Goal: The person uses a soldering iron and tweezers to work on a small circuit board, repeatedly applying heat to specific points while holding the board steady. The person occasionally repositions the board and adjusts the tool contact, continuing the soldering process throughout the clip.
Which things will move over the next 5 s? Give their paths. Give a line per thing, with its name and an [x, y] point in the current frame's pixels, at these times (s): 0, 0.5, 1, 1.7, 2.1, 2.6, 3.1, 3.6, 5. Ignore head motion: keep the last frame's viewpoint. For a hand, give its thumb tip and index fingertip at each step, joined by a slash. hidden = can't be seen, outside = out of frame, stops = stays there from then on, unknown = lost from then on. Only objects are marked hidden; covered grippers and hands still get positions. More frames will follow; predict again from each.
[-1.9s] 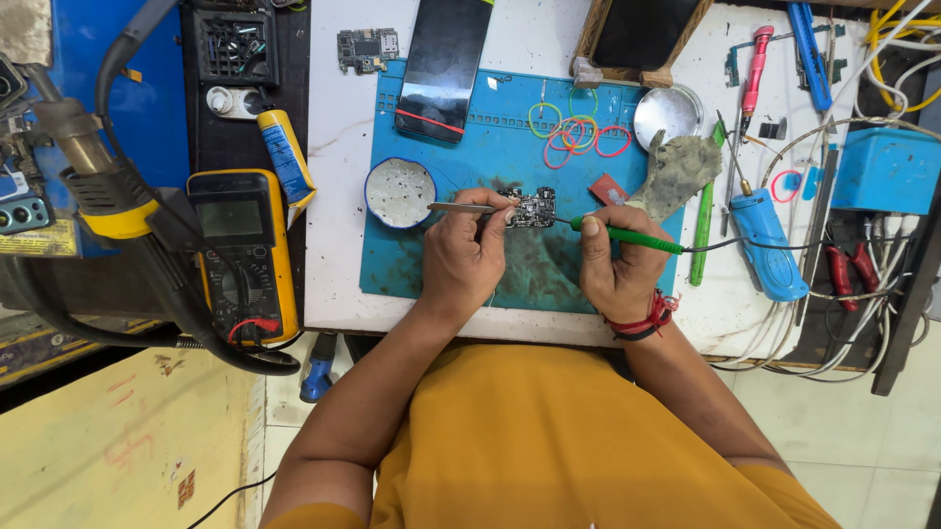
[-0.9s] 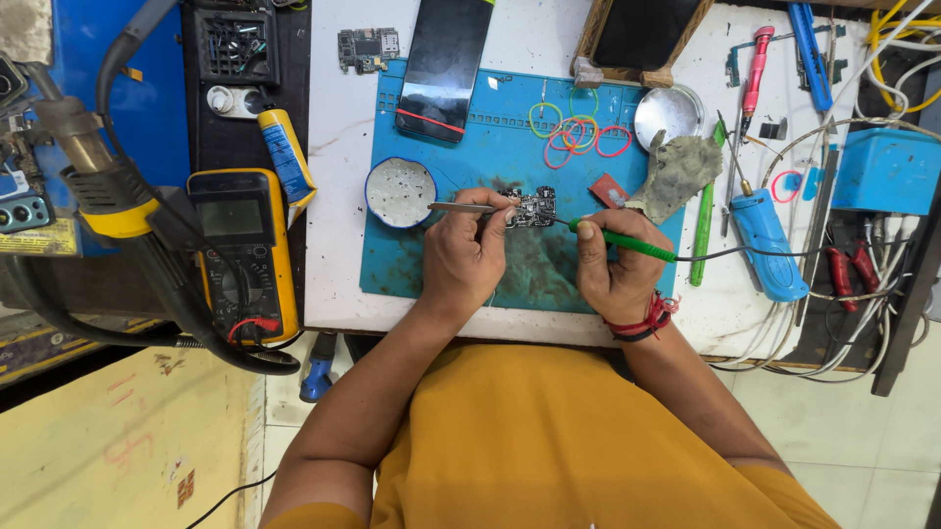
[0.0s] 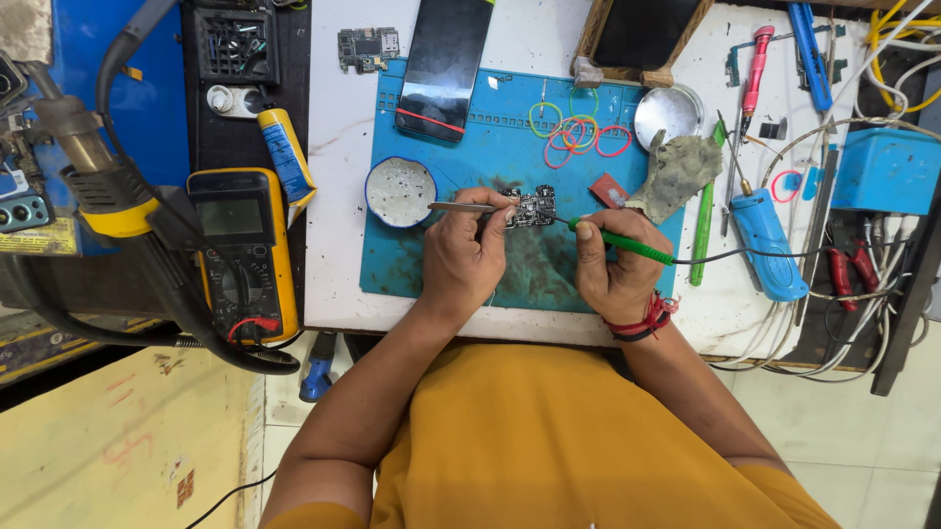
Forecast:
green soldering iron: [619, 241] [618, 241] [618, 244] [616, 241] [615, 241] [616, 241] [634, 235] [645, 244] [597, 235]
right hand: [583, 217]/[589, 222] [583, 218]/[589, 223] [583, 220]/[589, 226] [582, 219]/[587, 224] [580, 219]/[588, 224] [580, 220]/[588, 223] [601, 215]/[602, 213] [605, 210]/[610, 198] [578, 220]/[584, 195]

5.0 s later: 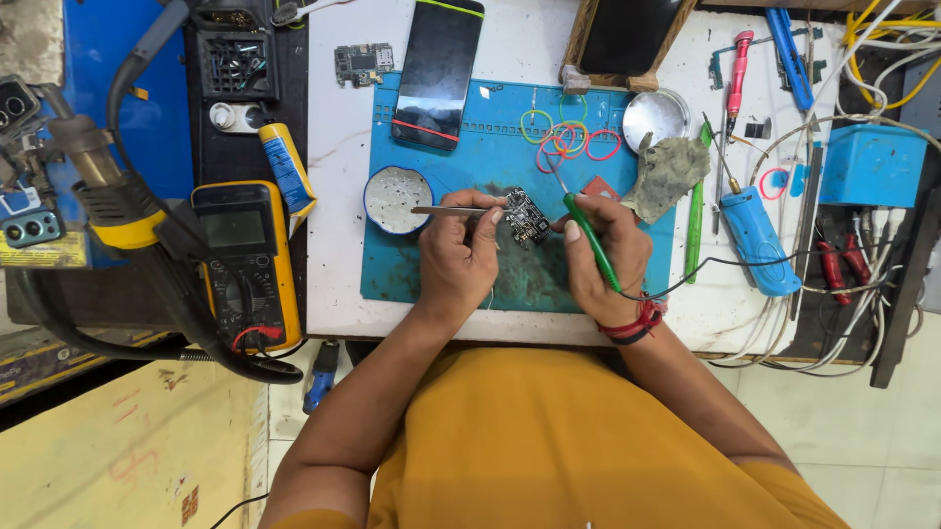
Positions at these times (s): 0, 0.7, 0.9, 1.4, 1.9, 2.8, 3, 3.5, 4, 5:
green soldering iron: [591, 237] [614, 230] stops

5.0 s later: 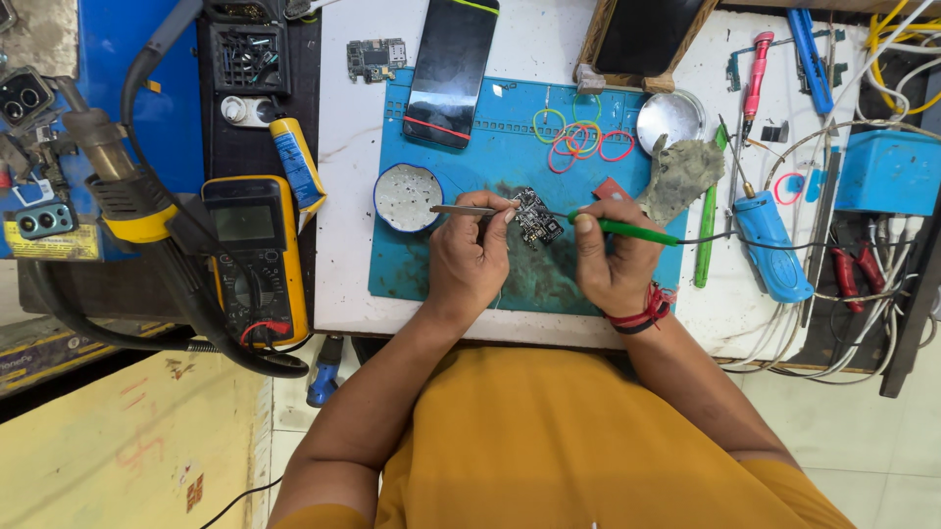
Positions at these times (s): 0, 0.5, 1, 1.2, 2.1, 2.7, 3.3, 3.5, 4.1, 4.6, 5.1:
green soldering iron: [622, 228] [616, 220] [603, 233] [601, 232] [621, 220] [633, 221] [625, 224] stops
metal tweezers: [472, 210] [442, 219] [358, 211] [364, 206] [377, 206] [465, 203] stops
left hand: [509, 208]/[501, 201] [482, 216]/[472, 205] [397, 192]/[386, 187] [398, 191]/[387, 185] [422, 195]/[410, 187] [504, 201]/[497, 196] stops
right hand: [585, 214]/[591, 210] [583, 201]/[584, 185] [567, 205]/[569, 190] [565, 205]/[567, 190] [586, 201]/[589, 185] [596, 206]/[596, 209] [589, 206]/[589, 214] stops

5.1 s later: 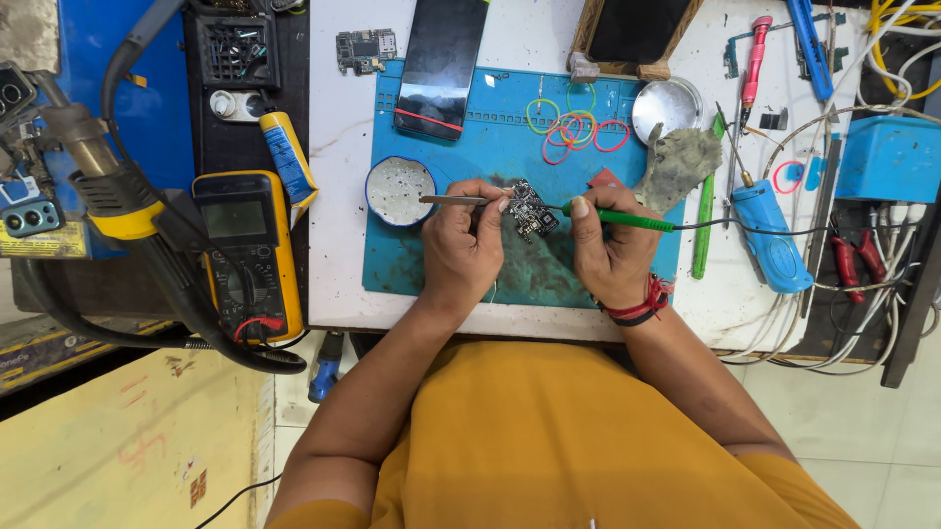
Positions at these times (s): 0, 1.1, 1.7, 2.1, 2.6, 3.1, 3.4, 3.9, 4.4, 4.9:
green soldering iron: [619, 217] [560, 228] [543, 219] [576, 229] [623, 230] [611, 232] stops
metal tweezers: [465, 200] [428, 182] [419, 191] [437, 194] [452, 196] stops
small black circuit board: [528, 210] [506, 197] [495, 204] [515, 203] stops
left hand: [501, 196]/[493, 191] [472, 178]/[460, 172] [458, 184]/[444, 175] [481, 190]/[470, 183] [491, 198]/[482, 193] stops
right hand: [580, 199]/[582, 205] [534, 232]/[535, 184] [522, 222]/[520, 180] [541, 217]/[564, 175] [580, 217]/[582, 212] [570, 218]/[573, 214] stops

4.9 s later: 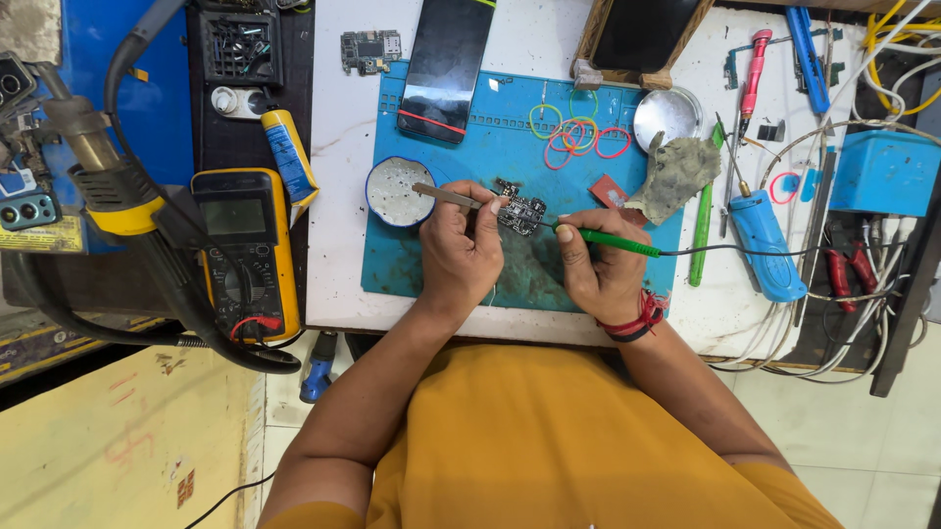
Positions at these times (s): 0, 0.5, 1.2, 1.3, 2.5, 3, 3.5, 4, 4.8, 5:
green soldering iron: [606, 238] [606, 239] [607, 240] [608, 238] [603, 241] [605, 241] [606, 239] [618, 209] [617, 190] [614, 195]
right hand: [563, 223]/[569, 222] [564, 224]/[570, 223] [565, 224]/[571, 222] [565, 223]/[571, 222] [562, 224]/[568, 222] [564, 224]/[568, 222] [564, 223]/[568, 221] [576, 204]/[575, 211] [579, 188]/[570, 203] [585, 192]/[572, 206]

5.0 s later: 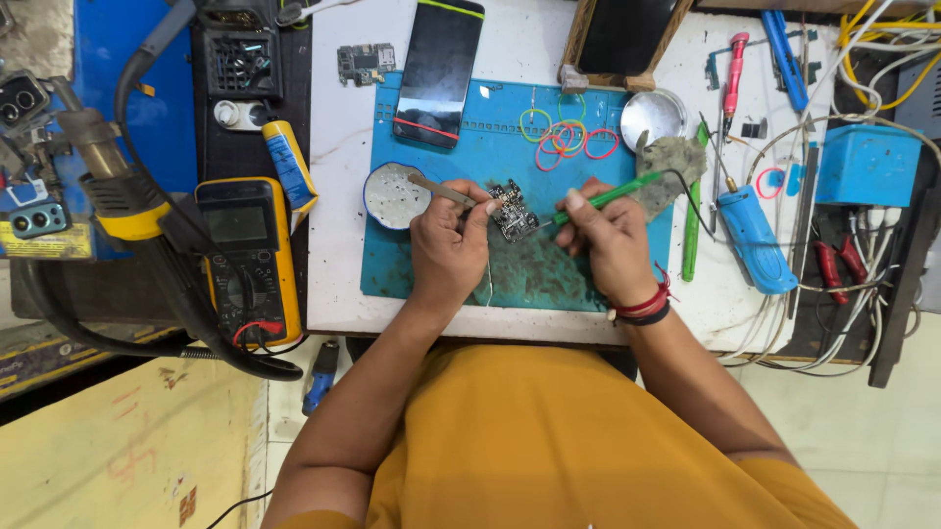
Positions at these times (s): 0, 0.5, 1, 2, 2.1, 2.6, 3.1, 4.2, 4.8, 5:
green soldering iron: [606, 197] [570, 227] [559, 223] [564, 246] [572, 247] [611, 281] [597, 275] [588, 271] [600, 268] [574, 260]
metal tweezers: [451, 194] [416, 190] [404, 230] [436, 221] [435, 222] [454, 230] [453, 234] [453, 231] [448, 230] [439, 228]
left hand: [488, 201]/[483, 194] [457, 185]/[446, 179] [441, 224]/[428, 217] [471, 215]/[468, 197] [473, 214]/[472, 200] [490, 221]/[492, 214] [491, 222]/[489, 212] [490, 218]/[489, 210] [488, 220]/[486, 210] [479, 218]/[477, 209]
right hand: [578, 195]/[566, 210] [539, 213]/[538, 177] [515, 239]/[539, 180] [531, 237]/[555, 195] [550, 239]/[576, 199] [576, 262]/[584, 256] [560, 252]/[571, 247] [551, 246]/[564, 242] [562, 241]/[566, 228] [557, 246]/[546, 212]

